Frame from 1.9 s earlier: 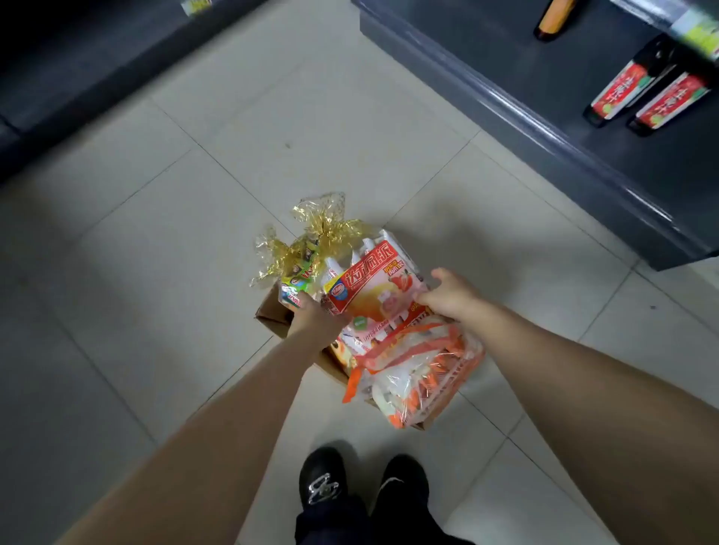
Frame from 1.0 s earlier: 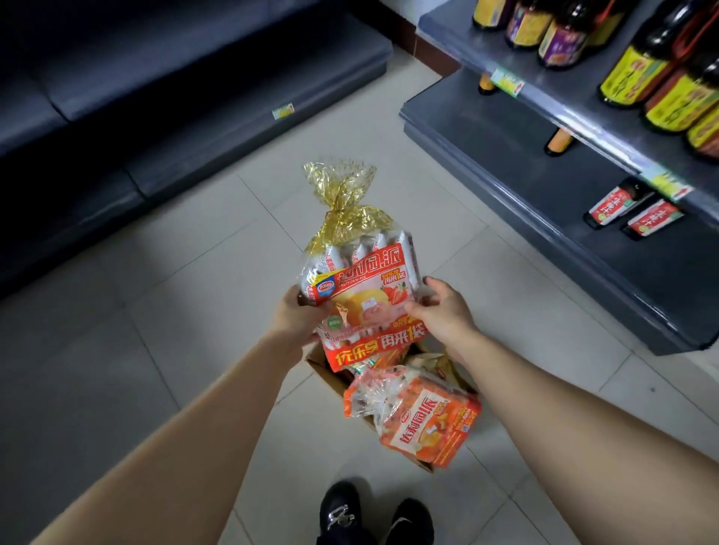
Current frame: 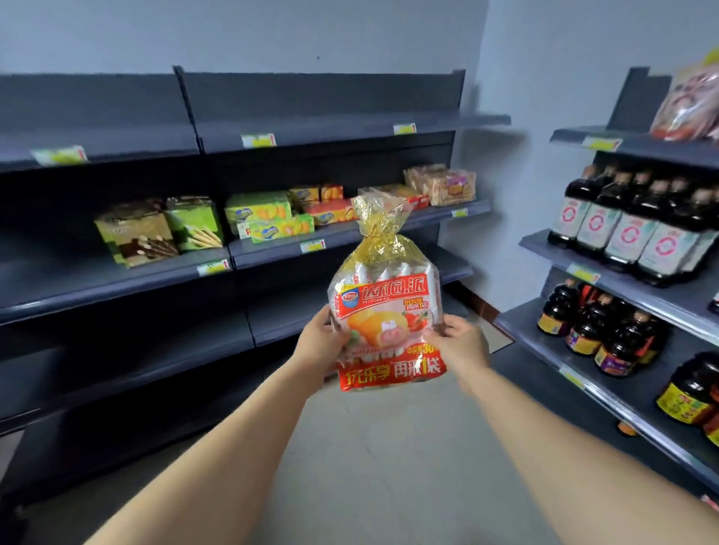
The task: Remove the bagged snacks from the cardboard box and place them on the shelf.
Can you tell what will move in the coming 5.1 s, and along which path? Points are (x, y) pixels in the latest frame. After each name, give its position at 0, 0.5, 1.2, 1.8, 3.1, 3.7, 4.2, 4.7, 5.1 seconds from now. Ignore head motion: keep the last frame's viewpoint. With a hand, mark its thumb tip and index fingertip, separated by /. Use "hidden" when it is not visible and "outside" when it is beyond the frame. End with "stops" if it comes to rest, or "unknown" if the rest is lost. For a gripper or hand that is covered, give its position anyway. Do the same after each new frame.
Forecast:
red-label strawberry pie bag with gold top: (385, 315) (343, 202) (345, 114) (362, 81) (381, 89) stops
left hand: (351, 329)/(355, 313) (302, 201)/(298, 184) (314, 112)/(313, 113) (336, 75)/(333, 74) (372, 86)/(366, 85) (372, 91)/(368, 84) (371, 95)/(365, 88) (375, 104)/(372, 99) (386, 105)/(386, 104)
right hand: (421, 331)/(427, 321) (370, 207)/(381, 203) (365, 115)/(371, 115) (377, 80)/(380, 81) (396, 91)/(394, 89) (391, 93)/(392, 87) (392, 96)/(392, 88) (400, 105)/(403, 100) (418, 108)/(422, 104)

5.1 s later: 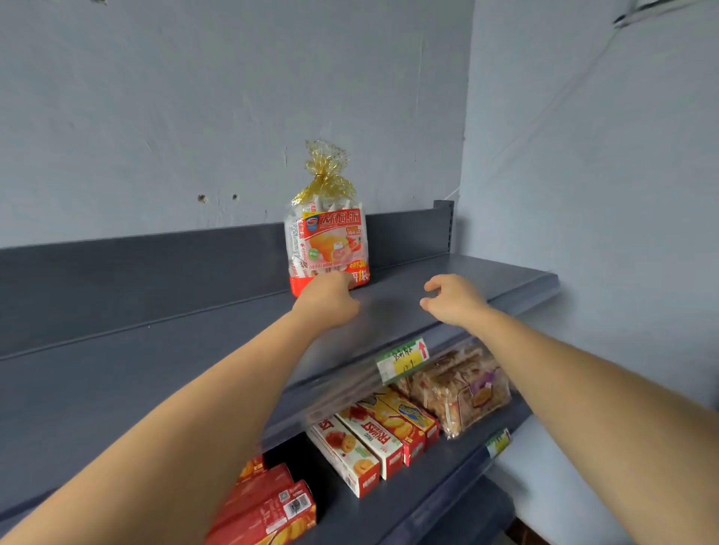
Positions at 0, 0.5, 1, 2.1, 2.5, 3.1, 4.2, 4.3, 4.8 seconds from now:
left hand: (350, 300)/(349, 293) (434, 373)/(442, 354) outside unknown
right hand: (423, 297)/(425, 284) (531, 399)/(529, 370) outside unknown

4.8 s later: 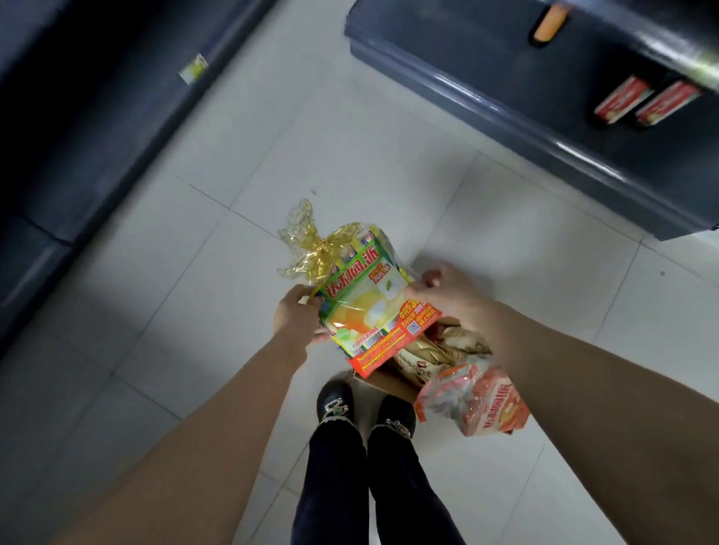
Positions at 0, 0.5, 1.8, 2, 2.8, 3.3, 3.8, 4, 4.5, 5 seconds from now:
green-label pie bag with gold top: (365, 298) (270, 125) hidden hidden hidden hidden hidden hidden hidden hidden
left hand: (316, 298)/(322, 288) (230, 180)/(188, 133) unknown
right hand: (406, 291)/(419, 279) (356, 127)/(369, 117) unknown

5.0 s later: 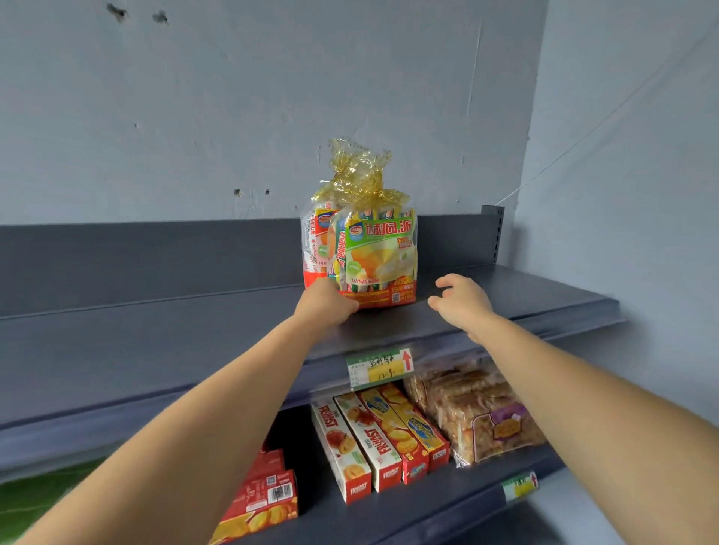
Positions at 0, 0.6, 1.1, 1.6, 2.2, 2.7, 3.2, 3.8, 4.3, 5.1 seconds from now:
left hand: (353, 303)/(346, 298) (421, 426)/(428, 409) outside outside unknown
right hand: (432, 296)/(438, 279) (543, 466)/(553, 432) outside unknown

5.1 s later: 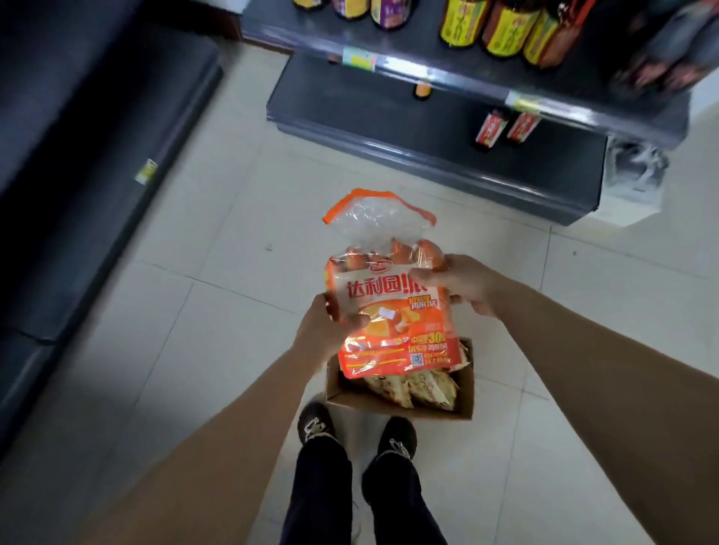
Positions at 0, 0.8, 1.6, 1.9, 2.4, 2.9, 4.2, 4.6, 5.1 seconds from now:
orange pie bag with clear top: (388, 301) outside hidden hidden hidden hidden hidden hidden hidden
left hand: (371, 316)/(344, 298) outside unknown
right hand: (409, 277)/(413, 277) outside unknown

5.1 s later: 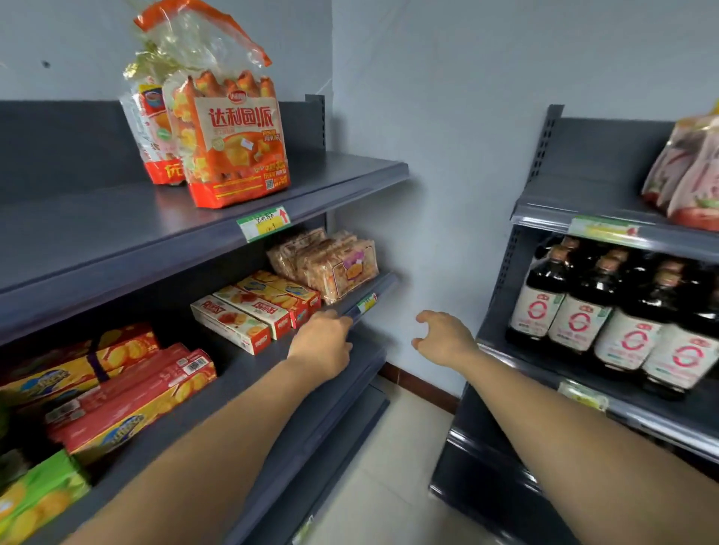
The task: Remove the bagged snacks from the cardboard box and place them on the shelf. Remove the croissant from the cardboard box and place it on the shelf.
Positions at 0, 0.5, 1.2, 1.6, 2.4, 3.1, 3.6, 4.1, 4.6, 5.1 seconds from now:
left hand: (348, 341)/(346, 325) (410, 540)/(409, 507) outside outside outside outside outside outside outside outside
right hand: (415, 338)/(419, 318) outside/(509, 517) outside unknown

